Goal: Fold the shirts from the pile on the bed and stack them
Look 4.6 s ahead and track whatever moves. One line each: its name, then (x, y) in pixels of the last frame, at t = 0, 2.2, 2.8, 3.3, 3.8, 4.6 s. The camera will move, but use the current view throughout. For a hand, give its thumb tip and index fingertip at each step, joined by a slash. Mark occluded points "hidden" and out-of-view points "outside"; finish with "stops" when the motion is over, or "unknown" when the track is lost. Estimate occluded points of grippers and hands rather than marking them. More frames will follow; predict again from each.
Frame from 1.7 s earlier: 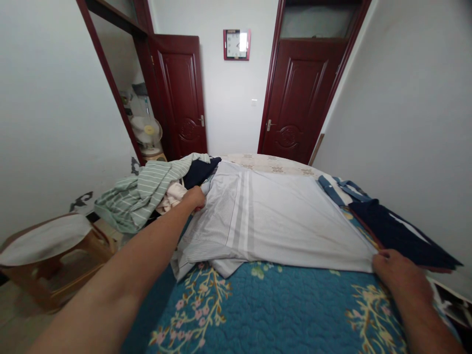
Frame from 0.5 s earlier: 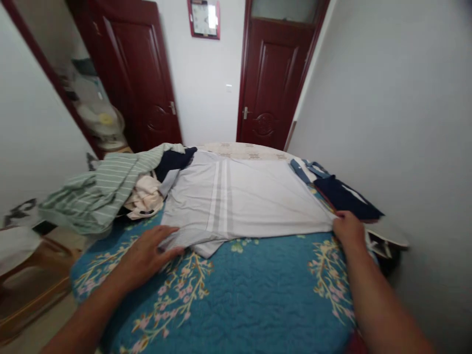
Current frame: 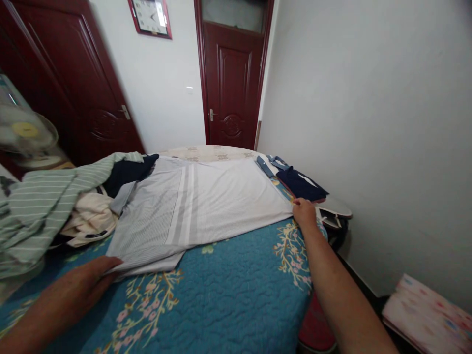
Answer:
light gray striped polo shirt: (208, 202) (209, 199) (207, 200) (203, 189) (208, 192) (206, 188)
left hand: (111, 279)/(120, 272) (147, 224)/(142, 215) (143, 223)/(148, 215) (145, 171)/(143, 163) (132, 214)/(128, 212) (131, 210)/(124, 214)
right hand: (297, 206)/(293, 202) (295, 215)/(288, 210) (294, 210)/(290, 208) (268, 172)/(268, 174) (273, 186)/(273, 186) (271, 182)/(270, 178)

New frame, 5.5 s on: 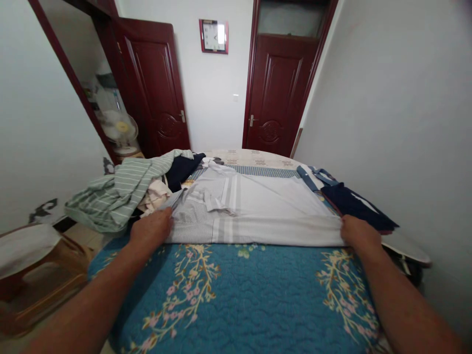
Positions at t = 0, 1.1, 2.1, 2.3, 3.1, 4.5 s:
left hand: (171, 218)/(170, 217) (194, 204)/(190, 200) (211, 210)/(212, 201) (204, 207)/(203, 199) (193, 204)/(188, 202) (184, 221)/(185, 211)
right hand: (346, 226)/(343, 224) (233, 215)/(232, 207) (317, 213)/(311, 209) (326, 217)/(322, 215) (302, 212)/(299, 207) (209, 188)/(208, 188)

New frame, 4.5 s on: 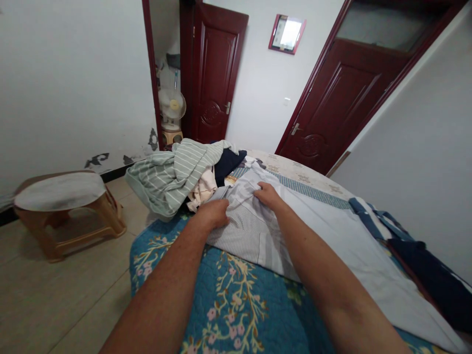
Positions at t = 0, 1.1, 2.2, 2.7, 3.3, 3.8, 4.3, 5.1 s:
light gray striped polo shirt: (304, 224) (311, 226) (311, 234) stops
left hand: (227, 222)/(227, 210) (215, 195)/(216, 194) (221, 198)/(215, 198) (217, 203)/(216, 200) (220, 205)/(212, 199) (231, 189)/(223, 196) (218, 194)/(215, 190) (253, 223)/(252, 209)
right hand: (256, 193)/(253, 192) (296, 252)/(285, 248) (282, 248)/(274, 245) (282, 247)/(275, 246) (283, 248)/(275, 245) (282, 247)/(275, 245) (282, 247)/(274, 245) (276, 246)/(272, 233)

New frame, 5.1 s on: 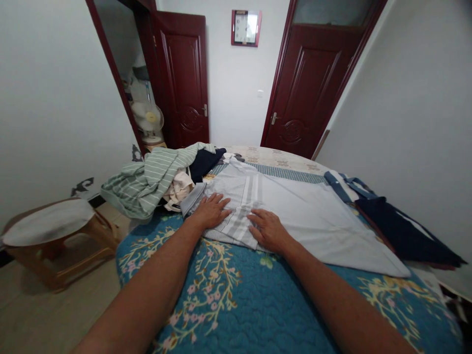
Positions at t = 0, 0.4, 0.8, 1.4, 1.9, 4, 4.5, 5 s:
light gray striped polo shirt: (282, 213) (275, 207) (275, 209) (272, 211) (268, 208) (266, 229) (269, 218) (274, 219)
left hand: (230, 212)/(230, 200) (231, 210)/(237, 202) (241, 221)/(245, 208) (240, 220)/(242, 205) (241, 219)/(241, 203) unknown
right hand: (251, 228)/(247, 217) (264, 220)/(264, 211) (256, 240)/(253, 226) (309, 225)/(312, 215) (341, 225)/(349, 223) (329, 188)/(329, 187) unknown

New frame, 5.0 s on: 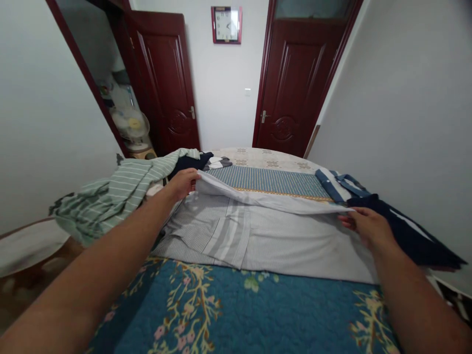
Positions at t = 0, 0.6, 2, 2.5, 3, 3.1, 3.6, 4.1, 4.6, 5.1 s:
light gray striped polo shirt: (262, 231) (263, 232) (254, 230) (253, 229) (255, 229) (256, 232) (257, 230) (257, 228) (253, 227) (253, 227)
left hand: (203, 178)/(198, 177) (200, 201)/(197, 193) unknown
right hand: (346, 213)/(348, 210) (347, 220)/(353, 220) (363, 230)/(356, 222) (362, 229)/(355, 222) (361, 233)/(354, 225) (361, 233)/(353, 225) (362, 233)/(354, 224) (317, 220)/(309, 210) (258, 215)/(264, 203) (325, 211)/(332, 206)

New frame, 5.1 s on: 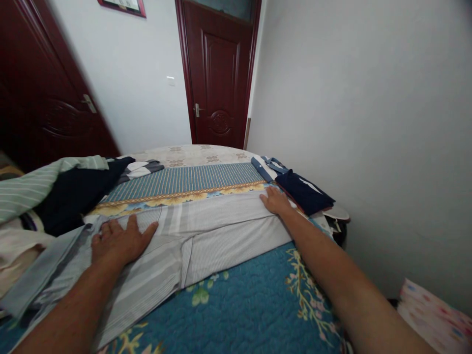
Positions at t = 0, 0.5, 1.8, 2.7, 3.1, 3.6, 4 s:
light gray striped polo shirt: (198, 234) (203, 237) (201, 236) (198, 236) (199, 234) (201, 242) (203, 248)
left hand: (155, 223)/(132, 216) (152, 225)/(133, 218) (178, 249)/(170, 228) (171, 250)/(157, 229) (170, 250)/(157, 229) (106, 316)/(118, 281) outside/(92, 341)
right hand: (260, 195)/(265, 189) (263, 194)/(265, 185) (223, 231)/(220, 213) (248, 222)/(255, 208) (278, 208)/(288, 204) (279, 211)/(284, 206) (199, 285)/(189, 264)

